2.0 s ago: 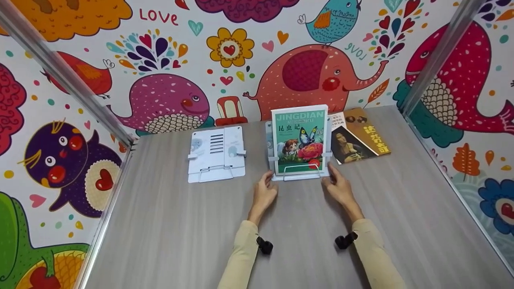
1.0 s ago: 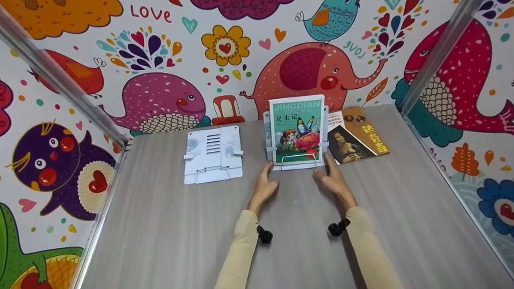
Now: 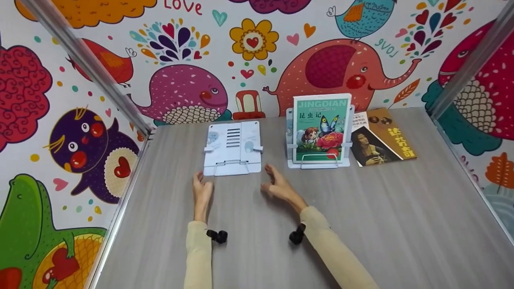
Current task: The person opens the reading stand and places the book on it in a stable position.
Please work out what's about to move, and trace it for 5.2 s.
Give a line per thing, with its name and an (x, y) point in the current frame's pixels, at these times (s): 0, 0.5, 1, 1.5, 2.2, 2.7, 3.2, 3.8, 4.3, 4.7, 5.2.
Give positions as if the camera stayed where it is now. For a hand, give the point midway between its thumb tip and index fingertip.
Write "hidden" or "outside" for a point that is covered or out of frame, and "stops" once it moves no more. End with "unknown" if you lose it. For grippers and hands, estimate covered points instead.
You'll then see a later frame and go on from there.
white reading stand: (233, 148) (233, 148) (233, 148) (237, 163) (248, 190) (258, 203) (275, 208) (292, 206) (297, 205) stops
left hand: (206, 181) (207, 177) (205, 181) (203, 189) (217, 215) (227, 228) (242, 233) (258, 229) (260, 219) (261, 194) (262, 193)
right hand: (266, 177) (257, 176) (257, 176) (267, 182) (283, 202) (295, 217) (312, 226) (330, 226) (335, 227) (323, 239) (322, 238)

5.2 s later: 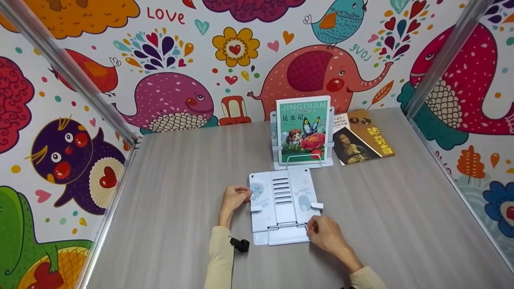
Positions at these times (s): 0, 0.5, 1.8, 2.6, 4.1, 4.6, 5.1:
white reading stand: (284, 205) (284, 206) (284, 206) (285, 205) (285, 204) (286, 208) (288, 214)
left hand: (250, 196) (250, 196) (250, 195) (251, 195) (245, 182) (244, 188) (245, 203)
right hand: (309, 236) (309, 235) (308, 237) (312, 195) (320, 171) (323, 178) (328, 190)

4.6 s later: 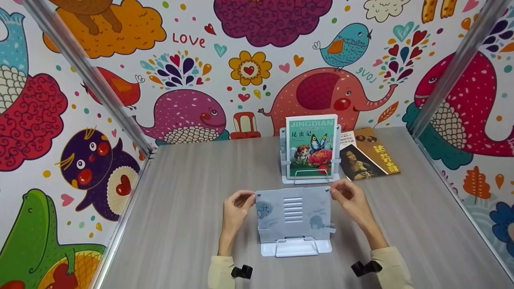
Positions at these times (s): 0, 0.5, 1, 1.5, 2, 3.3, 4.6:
left hand: (254, 200) (255, 213) (254, 220) (255, 222) (257, 211) (274, 186) (291, 173)
right hand: (330, 192) (335, 205) (337, 211) (339, 217) (342, 219) (328, 246) (300, 232)

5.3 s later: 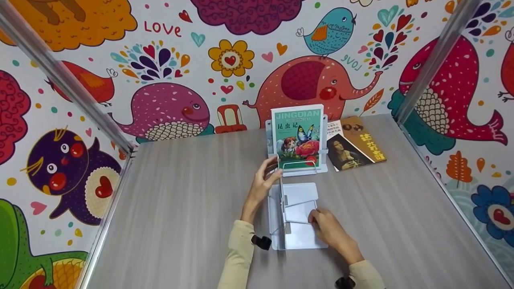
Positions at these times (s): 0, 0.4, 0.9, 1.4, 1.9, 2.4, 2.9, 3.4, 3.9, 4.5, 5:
white reading stand: (289, 214) (292, 211) (298, 211) (298, 209) (299, 208) (299, 209) (296, 208) (294, 205) (290, 202) stops
left hand: (278, 168) (289, 167) (306, 168) (301, 169) (292, 173) (289, 175) (271, 181) (259, 195) (255, 204) (256, 193) (347, 199)
right hand: (312, 226) (313, 226) (316, 226) (316, 227) (303, 233) (307, 236) (321, 224) (330, 205) (325, 191) (332, 188) (366, 173)

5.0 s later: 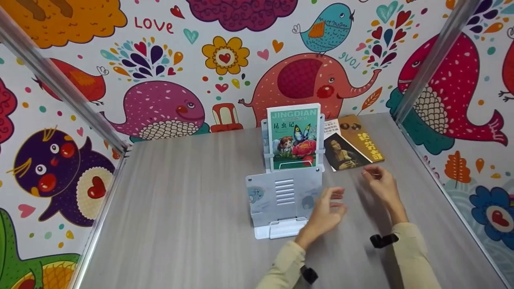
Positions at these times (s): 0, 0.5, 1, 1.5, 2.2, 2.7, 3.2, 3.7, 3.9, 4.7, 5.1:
brown Da Vinci book: (353, 142) (353, 142) (353, 142) (351, 142) (358, 160) (380, 157) (394, 156) (379, 154) (359, 153) (310, 159) (292, 166)
left hand: (344, 201) (350, 188) (346, 179) (343, 180) (340, 186) (347, 189) (356, 186) (333, 187) (318, 187) (276, 196) (261, 202)
right hand: (364, 174) (376, 166) (373, 166) (377, 164) (394, 187) (398, 195) (400, 193) (386, 186) (374, 185) (338, 191) (324, 197)

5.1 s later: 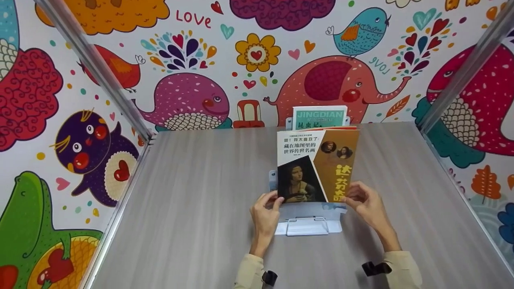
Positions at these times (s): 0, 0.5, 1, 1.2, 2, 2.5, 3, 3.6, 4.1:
white reading stand: (308, 213) (308, 213) (308, 213) (308, 213) (308, 213) (308, 213) (308, 213) (308, 213) (309, 229)
brown Da Vinci book: (316, 165) (311, 172) (310, 173) (310, 174) (305, 181) (305, 186) (307, 191) stops
left hand: (281, 198) (276, 202) (276, 204) (275, 204) (275, 204) (274, 205) (274, 204) (270, 204) (270, 218)
right hand: (344, 199) (339, 205) (337, 206) (337, 206) (337, 206) (337, 207) (338, 207) (342, 206) (346, 210)

